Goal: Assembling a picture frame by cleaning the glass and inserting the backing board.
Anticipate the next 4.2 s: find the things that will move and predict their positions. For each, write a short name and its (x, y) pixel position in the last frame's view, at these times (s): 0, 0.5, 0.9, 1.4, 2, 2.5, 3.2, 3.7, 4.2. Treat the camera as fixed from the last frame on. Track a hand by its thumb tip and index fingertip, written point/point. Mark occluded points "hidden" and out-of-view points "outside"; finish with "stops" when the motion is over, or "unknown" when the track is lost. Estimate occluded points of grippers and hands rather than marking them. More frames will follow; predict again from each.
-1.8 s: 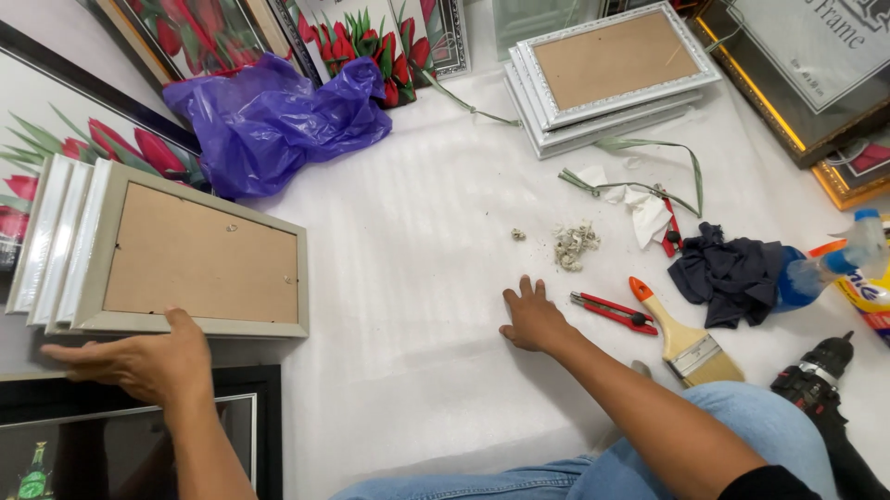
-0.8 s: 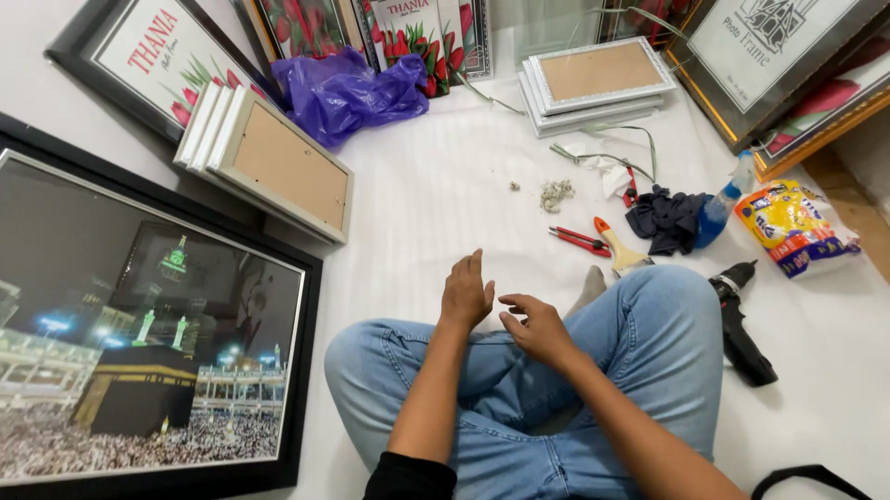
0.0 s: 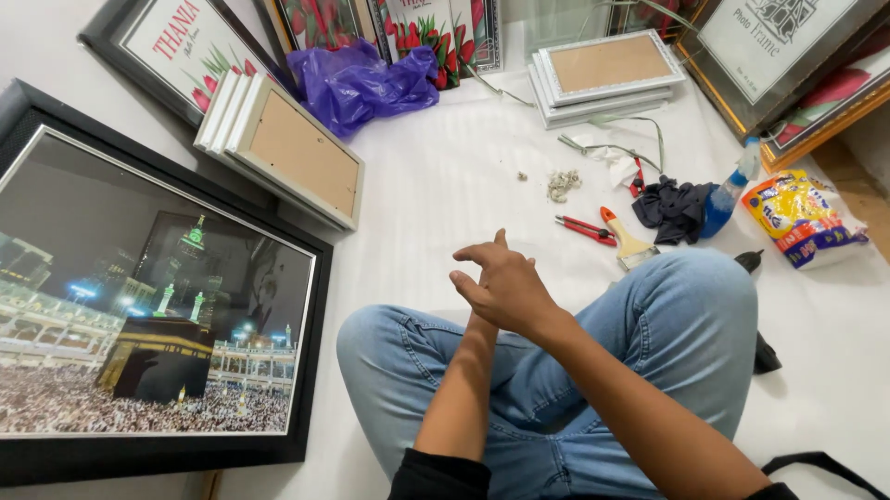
clear glass pane: (567, 21) (567, 21) (567, 21) (567, 21) (579, 28) (580, 25) (584, 13) (582, 139) (512, 256)
left hand: (531, 280)/(523, 254) (529, 242)/(495, 226) (497, 196)/(467, 199) unknown
right hand: (458, 274)/(457, 259) (499, 214)/(508, 207) (500, 105)/(506, 99) (504, 48)/(506, 41) (538, 4)/outside outside outside (616, 81)/(616, 72) (580, 179)/(579, 172)

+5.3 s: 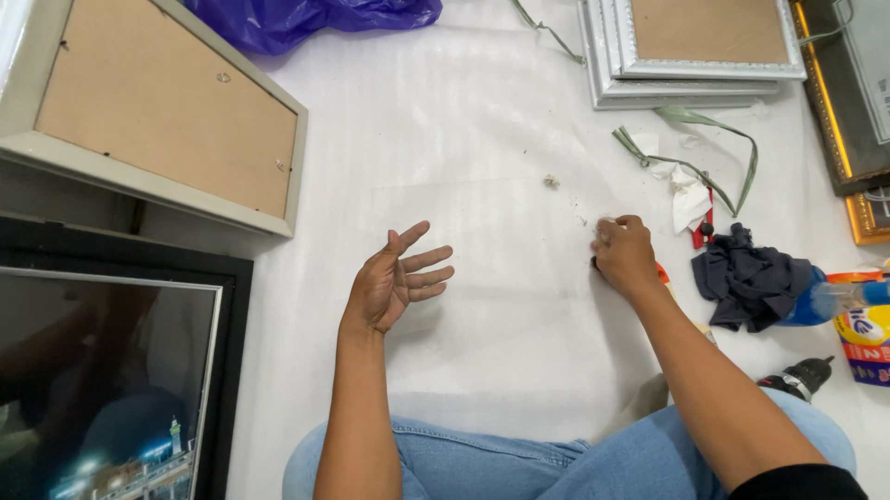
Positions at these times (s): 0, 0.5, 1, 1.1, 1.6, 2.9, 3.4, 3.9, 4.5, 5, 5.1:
clear glass pane: (480, 253) (478, 229) (473, 236) (475, 234) (469, 233) (463, 248) (479, 243) (476, 243) (497, 240) (505, 256) (502, 255)
crumpled paper wad: (604, 229) (485, 287) (538, 232) (546, 231) (470, 292) (489, 272) (543, 236) (523, 263) (523, 248) (567, 226) (562, 237)
left hand: (387, 226)/(425, 224) (412, 236)/(445, 221) (401, 250)/(433, 231) (400, 249)/(433, 230) (395, 248)/(427, 231) (398, 248)/(428, 237) (402, 249)/(436, 235) (392, 245)/(429, 234) (416, 246)/(451, 233) (431, 246)/(465, 241) (424, 243)/(459, 240)
right hand: (603, 236)/(600, 226) (498, 296)/(491, 279) (538, 244)/(538, 248) (538, 244)/(539, 248) (478, 304)/(470, 298) (494, 282)/(486, 274) (544, 244)/(544, 242) (525, 274)/(526, 261) (522, 259)/(523, 261) (569, 238)/(568, 230) (569, 248)/(562, 230)

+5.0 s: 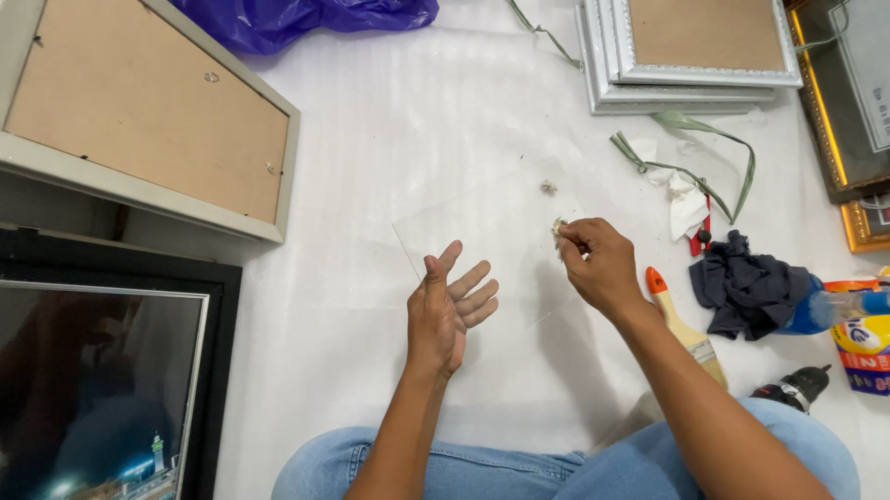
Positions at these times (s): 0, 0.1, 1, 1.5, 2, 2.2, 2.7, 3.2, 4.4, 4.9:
clear glass pane: (498, 261) (496, 260) (504, 258) (525, 263) (537, 265) (535, 265) (542, 259) (551, 262) (542, 273) (468, 236)
crumpled paper wad: (559, 229) (554, 240) (558, 226) (573, 222) (589, 212) (491, 254) (497, 249) (498, 241) (481, 250) (510, 245)
left hand: (422, 250)/(456, 243) (415, 246)/(451, 242) (422, 258)/(458, 244) (442, 259)/(481, 250) (460, 267)/(498, 256) (467, 264)/(504, 254) (485, 276)/(514, 267) (493, 280)/(518, 291) (459, 262)/(509, 273) (350, 238)/(414, 223)
right hand: (561, 241)/(560, 233) (561, 252)/(554, 233) (552, 229)/(557, 237) (567, 225)/(571, 230) (584, 212)/(587, 218) (496, 258)/(499, 257) (505, 256)/(508, 252) (514, 246)/(516, 238) (484, 266)/(482, 265) (509, 257)/(512, 256)

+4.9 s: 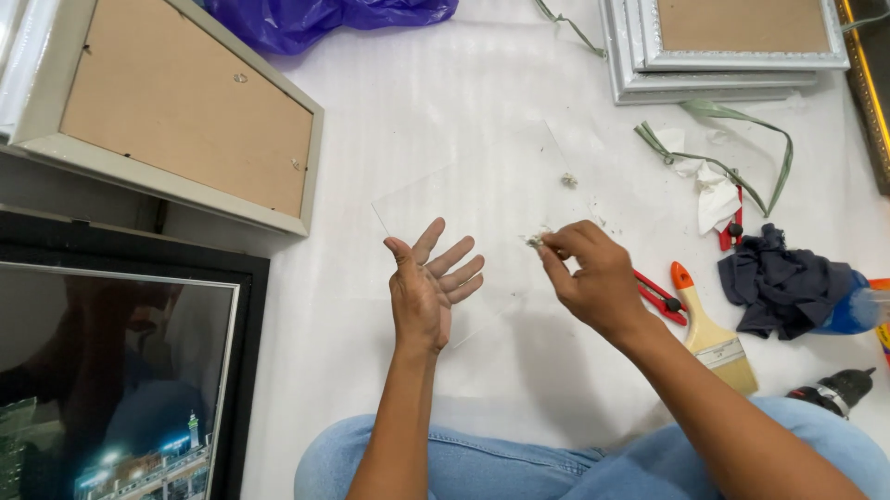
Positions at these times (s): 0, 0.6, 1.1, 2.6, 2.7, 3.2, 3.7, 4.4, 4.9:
clear glass pane: (494, 233) (489, 229) (502, 229) (513, 251) (520, 252) (524, 253) (542, 258) (556, 264) (559, 273)
crumpled paper wad: (537, 242) (569, 216) (502, 275) (607, 205) (550, 234) (585, 208) (614, 203) (573, 211) (616, 187)
left hand: (379, 236)/(440, 221) (371, 240)/(435, 220) (385, 244)/(445, 223) (406, 245)/(465, 232) (416, 246)/(472, 234) (423, 249)/(479, 239) (445, 252)/(498, 246) (460, 257)/(514, 255) (469, 260)/(516, 258)
right hand: (535, 254)/(538, 253) (566, 223)/(572, 222) (507, 284)/(511, 284) (597, 212)/(599, 218) (547, 245)/(551, 250) (580, 218)/(584, 219) (610, 211)/(614, 211) (564, 224)/(570, 228) (616, 201)/(616, 206)

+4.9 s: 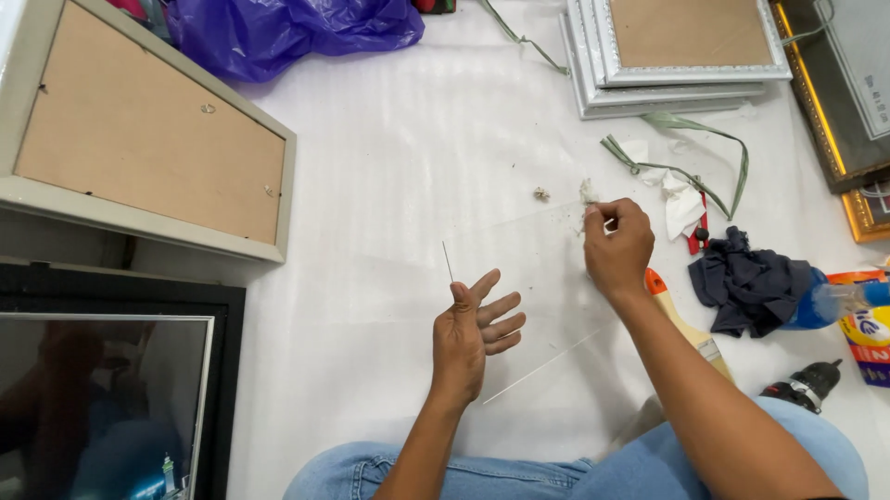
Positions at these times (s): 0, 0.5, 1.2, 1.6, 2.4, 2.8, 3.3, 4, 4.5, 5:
clear glass pane: (537, 286) (537, 283) (530, 283) (523, 277) (507, 270) (490, 262) (486, 260) (470, 257) (461, 253) (484, 260)
crumpled paper wad: (588, 199) (594, 202) (601, 201) (535, 226) (562, 223) (517, 249) (515, 249) (550, 234) (572, 223) (563, 216)
left hand: (446, 278)/(495, 273) (452, 280)/(498, 273) (435, 278)/(488, 272) (427, 271)/(479, 265) (409, 266)/(463, 259) (393, 266)/(446, 255) (391, 263)/(441, 251) (360, 264)/(417, 247) (346, 262)/(404, 244) (382, 266)/(438, 251)
right hand: (589, 212)/(589, 216) (595, 212)/(598, 217) (596, 210)/(600, 213) (546, 232)/(549, 237) (561, 229)/(566, 231) (521, 252)/(527, 255) (515, 256)/(510, 248) (548, 241)/(546, 239) (570, 227)/(568, 225) (565, 226)/(566, 225)

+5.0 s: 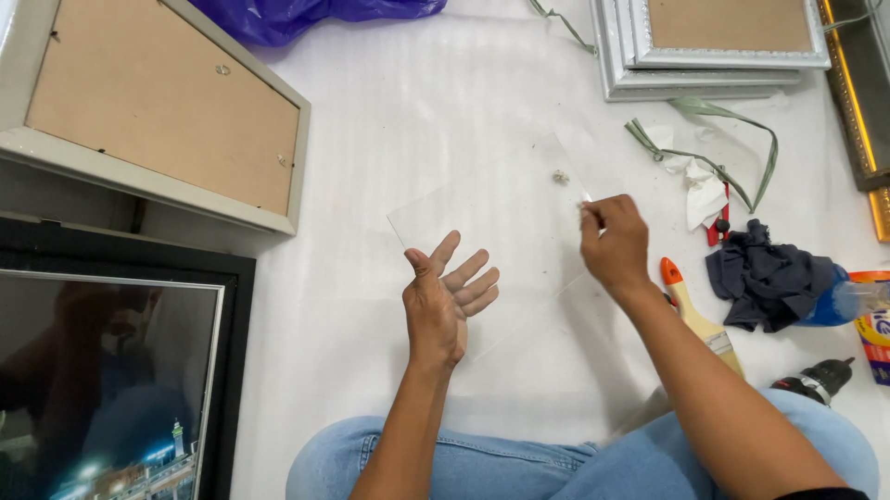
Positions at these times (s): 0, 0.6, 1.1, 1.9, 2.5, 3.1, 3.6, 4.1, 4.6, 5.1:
clear glass pane: (503, 247) (523, 254) (542, 263) (557, 283) (552, 282) (523, 271) (470, 248) (474, 233) (491, 233) (526, 200)
crumpled paper wad: (584, 206) (598, 206) (570, 215) (609, 209) (644, 199) (621, 204) (586, 222) (563, 225) (601, 214) (622, 208)
left hand: (400, 247)/(455, 235) (419, 249)/(472, 242) (443, 254)/(494, 249) (464, 260)/(514, 262) (454, 256)/(504, 261) (420, 248)/(476, 250) (354, 240)/(415, 229) (356, 228)/(417, 219) (340, 226)/(416, 218) (324, 231)/(376, 237)
right hand: (585, 216)/(586, 215) (597, 212)/(598, 214) (570, 222)/(570, 226) (604, 212)/(606, 216) (638, 202)/(639, 202) (612, 206)/(615, 207) (583, 223)/(585, 224) (565, 233)/(567, 234) (619, 180)/(592, 196) (631, 196)/(639, 199)

